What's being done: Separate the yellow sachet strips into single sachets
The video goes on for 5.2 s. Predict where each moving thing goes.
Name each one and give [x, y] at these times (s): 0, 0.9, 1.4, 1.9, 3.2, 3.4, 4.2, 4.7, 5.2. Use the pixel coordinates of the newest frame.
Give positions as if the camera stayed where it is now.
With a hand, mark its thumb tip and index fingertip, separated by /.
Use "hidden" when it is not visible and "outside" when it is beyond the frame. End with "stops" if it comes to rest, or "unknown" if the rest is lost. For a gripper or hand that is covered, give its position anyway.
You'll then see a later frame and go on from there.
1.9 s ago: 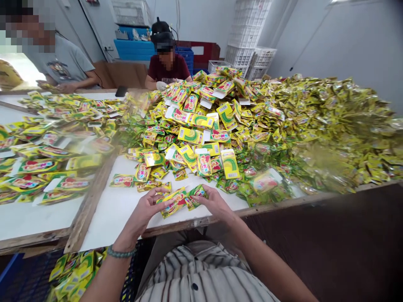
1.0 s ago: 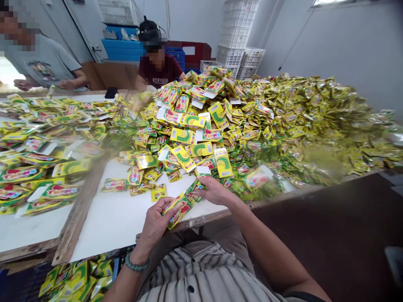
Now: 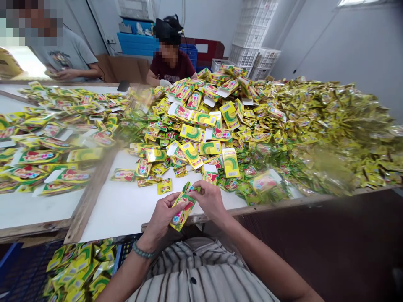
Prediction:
yellow and green carton: [181, 212] [156, 197] hidden hidden hidden hidden hidden hidden hidden
yellow and green carton: [210, 175] [210, 175] [195, 199] [205, 190] [190, 203] [188, 203] [182, 203] stops
small yellow sachet: [164, 186] [164, 186] [164, 186] hidden [204, 191] [201, 191] hidden hidden hidden
small green sachet: hidden hidden hidden hidden hidden [223, 187] [201, 188] [198, 192] [195, 194]
left hand: [187, 203]/[187, 194] [157, 193]/[155, 189] [170, 195]/[166, 195] [193, 202]/[191, 196] [193, 199]/[189, 190] [192, 198]/[188, 190] [184, 200]/[182, 190] stops
right hand: [190, 190]/[192, 188] [191, 191]/[191, 187] [195, 179]/[192, 176] unknown

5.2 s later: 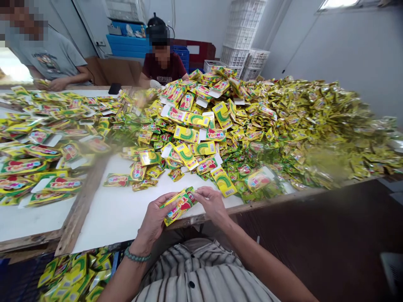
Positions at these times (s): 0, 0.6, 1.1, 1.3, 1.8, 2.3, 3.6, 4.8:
yellow and green carton: [224, 182] [224, 182] [212, 188] [171, 202] [158, 200] [173, 204] [177, 210] [176, 216]
small yellow sachet: hidden hidden hidden hidden hidden [203, 186] [195, 191] hidden
left hand: [179, 200]/[178, 193] [182, 203]/[181, 198] [152, 186]/[150, 186] [173, 191]/[174, 191] [162, 193]/[158, 189] [179, 196]/[174, 187] [183, 201]/[181, 191] [183, 206]/[183, 195]
right hand: [191, 193]/[189, 198] [182, 202]/[182, 196] [217, 192]/[219, 182] [175, 210]/[173, 198] [182, 183]/[175, 179] [202, 184]/[202, 180] [198, 188]/[202, 186] [185, 203]/[181, 196]

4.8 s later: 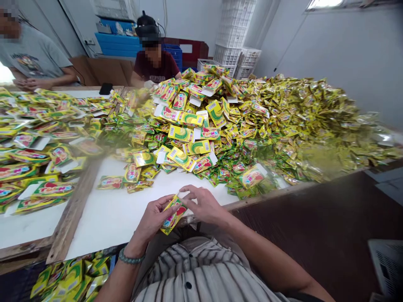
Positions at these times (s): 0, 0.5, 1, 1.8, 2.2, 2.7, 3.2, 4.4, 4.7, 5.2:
yellow and green carton: [253, 176] [253, 176] [210, 186] [141, 204] [166, 199] [166, 201] [166, 205] [171, 211] [172, 209] [168, 210]
small yellow sachet: hidden hidden hidden [168, 185] [196, 192] [200, 193] [196, 197] hidden hidden hidden
small green sachet: hidden hidden hidden hidden hidden [226, 185] [200, 191] [184, 191] [181, 194] hidden
left hand: [180, 205]/[180, 194] [175, 205]/[175, 201] [149, 194]/[141, 183] [142, 198]/[138, 194] [171, 192]/[166, 187] [172, 195]/[167, 189] [171, 199]/[166, 192] [176, 203]/[176, 193] [176, 200]/[175, 191] [176, 205]/[175, 197]
right hand: [182, 201]/[177, 195] [192, 197]/[192, 184] [216, 181]/[219, 172] [172, 187]/[164, 183] [200, 191]/[192, 183] [224, 190]/[222, 183] [201, 191]/[207, 195] [183, 196]/[190, 196] [183, 193]/[180, 193] [172, 201]/[172, 200]

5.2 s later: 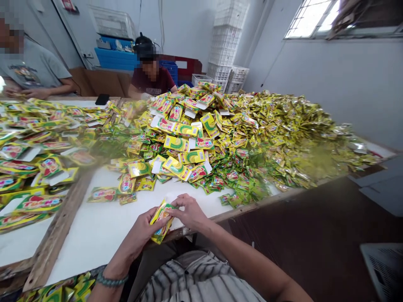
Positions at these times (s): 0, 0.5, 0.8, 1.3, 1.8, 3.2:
yellow and green carton: [199, 173] [197, 178] [184, 208] [188, 209] [190, 204] [190, 216]
small yellow sachet: hidden hidden hidden [224, 146] [214, 185] [203, 201]
left hand: [171, 217]/[170, 208] [135, 193]/[131, 187] [183, 207]/[175, 192] [190, 211]/[182, 206] [190, 201]/[187, 197] [196, 212]/[193, 199]
right hand: [166, 213]/[167, 212] [204, 176]/[207, 170] [189, 192]/[190, 188] [227, 145]/[224, 144] [215, 181]/[213, 180] [231, 201]/[232, 196]

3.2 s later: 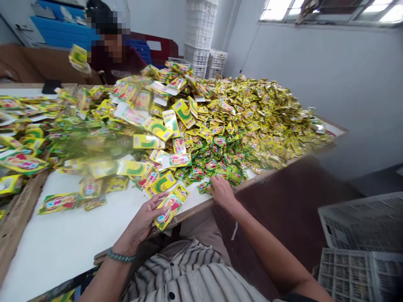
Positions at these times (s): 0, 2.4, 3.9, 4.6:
yellow and green carton: [178, 159] [174, 166] [144, 214] [142, 224]
small yellow sachet: hidden hidden [181, 182] [161, 187]
left hand: [172, 207]/[170, 193] [98, 203]/[101, 202] [148, 206]/[147, 196] [147, 212]/[149, 199]
right hand: [212, 190]/[212, 184] [178, 174]/[182, 161] [177, 183]/[183, 181] [155, 193]/[157, 187]

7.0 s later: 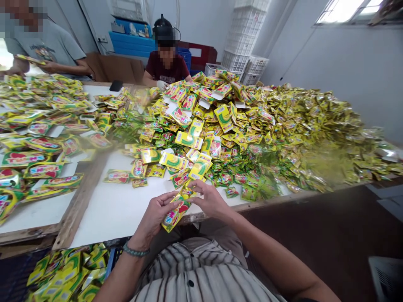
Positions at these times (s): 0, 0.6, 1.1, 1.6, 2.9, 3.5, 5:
small yellow sachet: hidden hidden hidden [180, 191] [188, 197] [190, 197] [203, 183]
right hand: [188, 198]/[186, 189] [187, 198]/[187, 201] [173, 206]/[175, 207] [175, 191]/[174, 189] [195, 194]/[194, 189] [190, 193]/[191, 189] [203, 189]/[201, 182]

